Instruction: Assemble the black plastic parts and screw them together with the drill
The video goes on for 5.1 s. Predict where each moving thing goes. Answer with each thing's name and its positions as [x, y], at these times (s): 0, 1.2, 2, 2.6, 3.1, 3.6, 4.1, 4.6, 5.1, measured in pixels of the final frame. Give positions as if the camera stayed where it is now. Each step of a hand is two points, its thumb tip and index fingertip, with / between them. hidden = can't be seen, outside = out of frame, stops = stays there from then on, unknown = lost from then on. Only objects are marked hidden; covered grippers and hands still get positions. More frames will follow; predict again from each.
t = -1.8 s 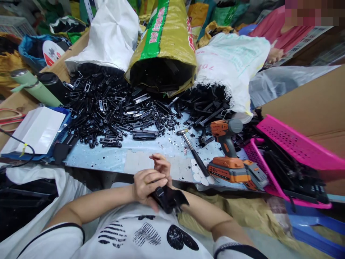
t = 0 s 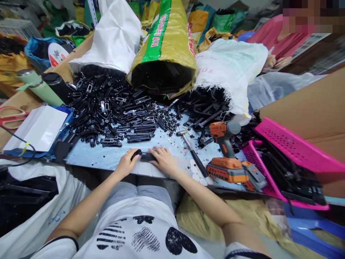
short black plastic link: [136, 154] [143, 148] [130, 154] [129, 155] [127, 156] [147, 165] [141, 160] [141, 160] [148, 163]
flat black plastic cover: [148, 157] [147, 145] [150, 152] [155, 154] [157, 156] [156, 154] [156, 154] [149, 155] [153, 155]
long black plastic arm: hidden hidden hidden [158, 166] [159, 161] [171, 161] [171, 161] [168, 160] [167, 162]
left hand: [137, 155]/[139, 149] [139, 146]/[142, 138] [141, 157]/[149, 153] [152, 160]/[153, 154] [155, 166]/[150, 156] [174, 133]/[175, 133] [132, 149]/[134, 147] [135, 156]/[138, 150] [153, 162]/[152, 153]
right hand: [151, 155]/[150, 147] [145, 154]/[145, 140] unknown

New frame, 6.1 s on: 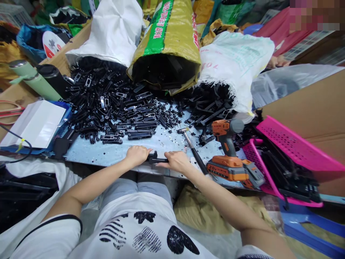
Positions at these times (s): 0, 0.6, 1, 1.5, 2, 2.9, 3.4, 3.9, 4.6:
short black plastic link: [149, 158] [148, 155] [146, 196] hidden hidden hidden hidden hidden hidden
flat black plastic cover: [153, 155] [151, 155] [150, 195] hidden hidden hidden hidden hidden hidden
long black plastic arm: [165, 161] [171, 156] [174, 196] hidden hidden hidden hidden hidden hidden
left hand: [151, 150]/[143, 153] [150, 146]/[142, 149] [142, 183]/[141, 180] [148, 164]/[150, 153] [120, 120]/[124, 117] [143, 151]/[145, 144] [146, 150]/[148, 141] [146, 151]/[149, 142] [147, 150]/[149, 139]
right hand: [157, 165]/[167, 158] [153, 161]/[154, 151] [179, 192]/[175, 187] [144, 130]/[143, 124] [143, 99]/[143, 98] [156, 153]/[153, 144] [151, 158]/[146, 147] [155, 150]/[154, 137] [153, 150]/[150, 137]

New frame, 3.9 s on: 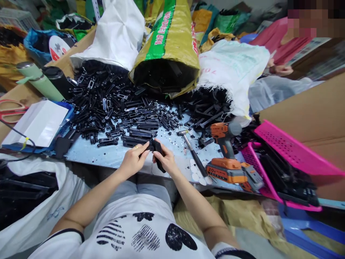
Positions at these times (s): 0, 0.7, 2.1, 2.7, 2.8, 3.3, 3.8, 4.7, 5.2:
short black plastic link: [148, 147] [148, 146] [131, 154] [127, 158] [126, 159] [125, 156] [131, 161] [132, 155] [132, 155]
flat black plastic cover: [158, 153] [156, 151] [148, 156] [147, 158] [146, 159] [145, 156] [144, 155] [133, 150] [133, 150]
long black plastic arm: hidden hidden hidden [161, 165] [161, 166] [160, 162] [157, 162] [158, 157] [158, 157]
left hand: [148, 151]/[150, 143] [149, 150]/[151, 140] [148, 155]/[151, 153] [154, 164]/[152, 155] [156, 170]/[152, 156] [152, 168]/[151, 152] [152, 163]/[152, 153] [174, 181]/[169, 157] [171, 183]/[169, 157]
right hand: [157, 150]/[155, 138] [154, 150]/[151, 138] [181, 108]/[184, 110] [163, 168]/[167, 164] [162, 168]/[167, 164] [162, 165]/[167, 162] [159, 165]/[162, 163] [192, 149]/[193, 149] [189, 151]/[188, 159]

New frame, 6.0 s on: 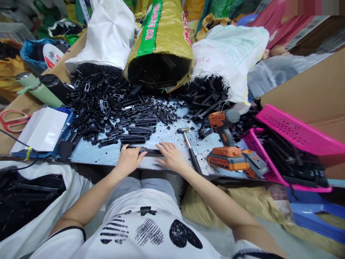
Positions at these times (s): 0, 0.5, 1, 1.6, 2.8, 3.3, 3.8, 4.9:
short black plastic link: [128, 152] [131, 152] [134, 153] [143, 163] [138, 164] [137, 161] [138, 163] [154, 201]
flat black plastic cover: [135, 147] [138, 148] [149, 153] [152, 152] [144, 154] [147, 155] [148, 156] [160, 197]
long black plastic arm: [156, 152] [158, 146] [166, 152] [172, 159] [172, 159] [172, 159] [172, 159] hidden
left hand: [145, 151]/[142, 148] [148, 157]/[145, 145] [163, 145]/[161, 136] [151, 138]/[150, 139] [139, 159]/[135, 162] [142, 162]/[139, 164] [142, 165]/[139, 161] [147, 215]/[161, 184]
right hand: [159, 156]/[161, 148] [166, 147]/[164, 148] [166, 155]/[168, 153] [180, 118]/[179, 117] [148, 162]/[144, 151] [138, 158]/[133, 150] [151, 166]/[152, 150] unknown

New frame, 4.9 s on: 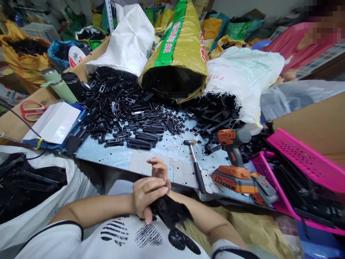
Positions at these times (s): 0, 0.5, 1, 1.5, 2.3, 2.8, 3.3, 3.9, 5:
short black plastic link: hidden hidden hidden hidden hidden hidden [133, 152] [141, 154] hidden
flat black plastic cover: hidden hidden hidden hidden hidden [150, 106] [158, 162] [152, 159] [156, 162]
left hand: [149, 222]/[164, 192] [148, 167]/[149, 154] [147, 166]/[148, 151] [153, 154]/[153, 140] [134, 114]/[134, 112] [139, 149]/[142, 144] [133, 154]/[135, 150] [144, 156]/[145, 147] [149, 161]/[155, 158]

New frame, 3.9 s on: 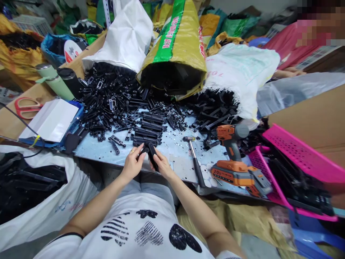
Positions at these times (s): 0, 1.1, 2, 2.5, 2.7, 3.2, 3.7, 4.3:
short black plastic link: [142, 151] hidden [141, 158] [131, 154] [133, 155] [134, 156] [133, 156] hidden
flat black plastic cover: [153, 156] [156, 159] [162, 160] [148, 155] [151, 155] [152, 156] [151, 159] [160, 163]
long black plastic arm: hidden hidden [177, 151] [172, 156] [171, 155] [163, 165] [163, 163] [179, 170]
left hand: [145, 153]/[146, 144] [149, 158]/[156, 155] [164, 157]/[165, 149] [148, 157]/[151, 152] [150, 158]/[153, 153] [160, 168]/[157, 155] [160, 170]/[157, 159] [190, 132]/[189, 131]
right hand: [154, 155]/[151, 144] [188, 108]/[187, 108] [187, 147]/[179, 142] [180, 163]/[172, 157] [173, 153]/[178, 151] [164, 169]/[168, 165] [166, 166]/[169, 163] [196, 145]/[193, 142]

